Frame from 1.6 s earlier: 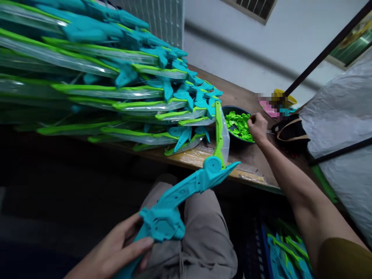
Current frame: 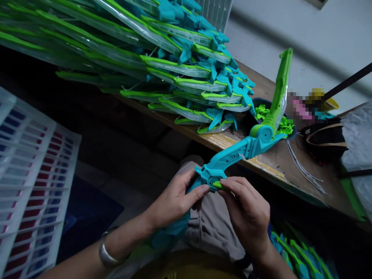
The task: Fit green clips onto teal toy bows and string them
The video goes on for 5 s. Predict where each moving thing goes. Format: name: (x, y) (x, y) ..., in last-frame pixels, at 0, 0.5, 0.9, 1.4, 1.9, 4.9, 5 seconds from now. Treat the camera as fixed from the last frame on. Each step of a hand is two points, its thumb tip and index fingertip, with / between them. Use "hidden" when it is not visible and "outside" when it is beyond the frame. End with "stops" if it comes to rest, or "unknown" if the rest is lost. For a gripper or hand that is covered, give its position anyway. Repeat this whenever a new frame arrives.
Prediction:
teal and green toy bow: (208, 177) (211, 173) (214, 174) (216, 182) (219, 169) hidden hidden
small green clip: (217, 185) (218, 180) (223, 180) (223, 188) (225, 176) hidden hidden
left hand: (212, 185)/(209, 186) (214, 182)/(208, 185) (217, 183)/(213, 179) (218, 188)/(218, 184) (224, 173)/(221, 174) unknown
right hand: (222, 191)/(220, 187) (225, 183)/(223, 179) (226, 180)/(231, 176) (224, 188)/(224, 178) (224, 177)/(224, 169) (266, 118)/(268, 122) (270, 116)/(271, 121)

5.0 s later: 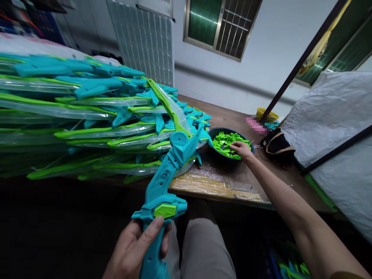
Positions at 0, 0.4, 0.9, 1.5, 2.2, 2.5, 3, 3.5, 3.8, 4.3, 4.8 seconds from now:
teal and green toy bow: hidden (165, 204) (161, 211) (170, 234) (181, 247) (182, 254) outside outside outside outside outside
small green clip: hidden (170, 206) (163, 213) (156, 233) (173, 241) (173, 248) hidden hidden hidden hidden hidden
small green clip: hidden (213, 168) (189, 220) (182, 268) (184, 271) (185, 272) (182, 275) outside outside outside hidden
white string: hidden hidden hidden hidden hidden hidden hidden hidden (272, 180) (262, 170) (194, 230)
right hand: (227, 142)/(230, 146) (214, 168)/(216, 164) (193, 223)/(188, 210) (192, 268)/(185, 277) (193, 262)/(189, 272) (192, 266)/(183, 263) outside outside (258, 187)/(256, 188) (263, 178)/(266, 178) outside

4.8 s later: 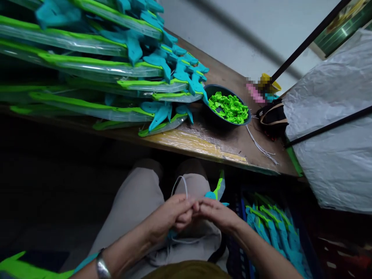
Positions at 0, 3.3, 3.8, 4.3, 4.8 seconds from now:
teal and green toy bow: (173, 231) (168, 227) (192, 222) (187, 221) (160, 240)
small green clip: hidden (168, 237) (186, 232) (179, 235) hidden
white string: (181, 180) (230, 231) (214, 207) (193, 176) outside
left hand: (199, 199)/(195, 211) (170, 230)/(176, 216) (40, 223)/outside outside/(49, 246) unknown
right hand: (196, 216)/(188, 216) (233, 172)/(232, 175) unknown

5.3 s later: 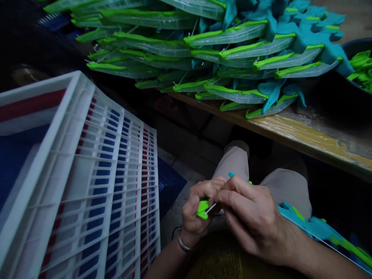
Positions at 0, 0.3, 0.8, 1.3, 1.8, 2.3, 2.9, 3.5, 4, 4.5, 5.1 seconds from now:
teal and green toy bow: (288, 214) (290, 215) (279, 205) (259, 209) (266, 215) (276, 218) (275, 217) (276, 220) (274, 219) (274, 220) (282, 222)
white string: (311, 234) (320, 241) (301, 204) (299, 185) (297, 191) (303, 194) (302, 193) (303, 193) (301, 192) (301, 193) (305, 194)
left hand: (200, 196)/(210, 207) (202, 194)/(212, 208) (199, 175)/(218, 177) (206, 169)/(213, 163) (216, 169)/(217, 173) (216, 171)/(219, 173) (217, 171)/(216, 178) (219, 167)/(219, 175) (220, 165)/(219, 176) (220, 166)/(221, 179) (221, 166)/(219, 180)
right hand: (226, 207)/(212, 206) (228, 207)/(214, 206) (223, 190)/(207, 178) (218, 175)/(215, 178) (232, 158)/(228, 160) (219, 168)/(221, 173) (224, 174)/(222, 181) (222, 173)/(218, 175) (222, 173)/(221, 174) (223, 173)/(225, 177) (237, 178)/(237, 182)

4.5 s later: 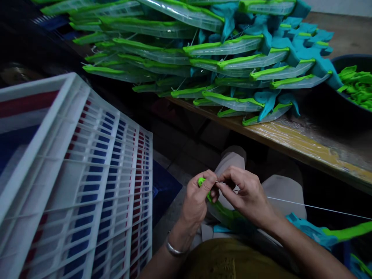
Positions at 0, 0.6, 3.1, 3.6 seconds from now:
teal and green toy bow: (270, 231) (278, 234) (34, 249) (44, 242)
left hand: (216, 174)/(217, 187) (217, 174)/(216, 188) (35, 253)/(29, 259) (48, 254)/(60, 240)
right hand: (219, 181)/(221, 185) (233, 187)/(233, 191) outside outside

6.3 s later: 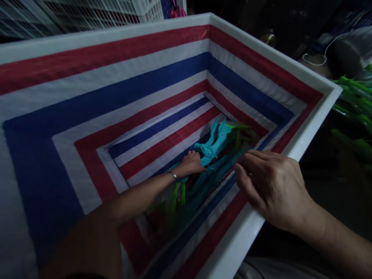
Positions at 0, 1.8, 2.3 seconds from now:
teal and green toy bow: (205, 150) (142, 49) hidden
bunch of teal and green toy bows: (212, 153) (173, 71) hidden
left hand: (207, 169)/(202, 160) (146, 80)/(153, 66) unknown
right hand: (236, 164)/(247, 180) (240, 154)/(240, 156) unknown

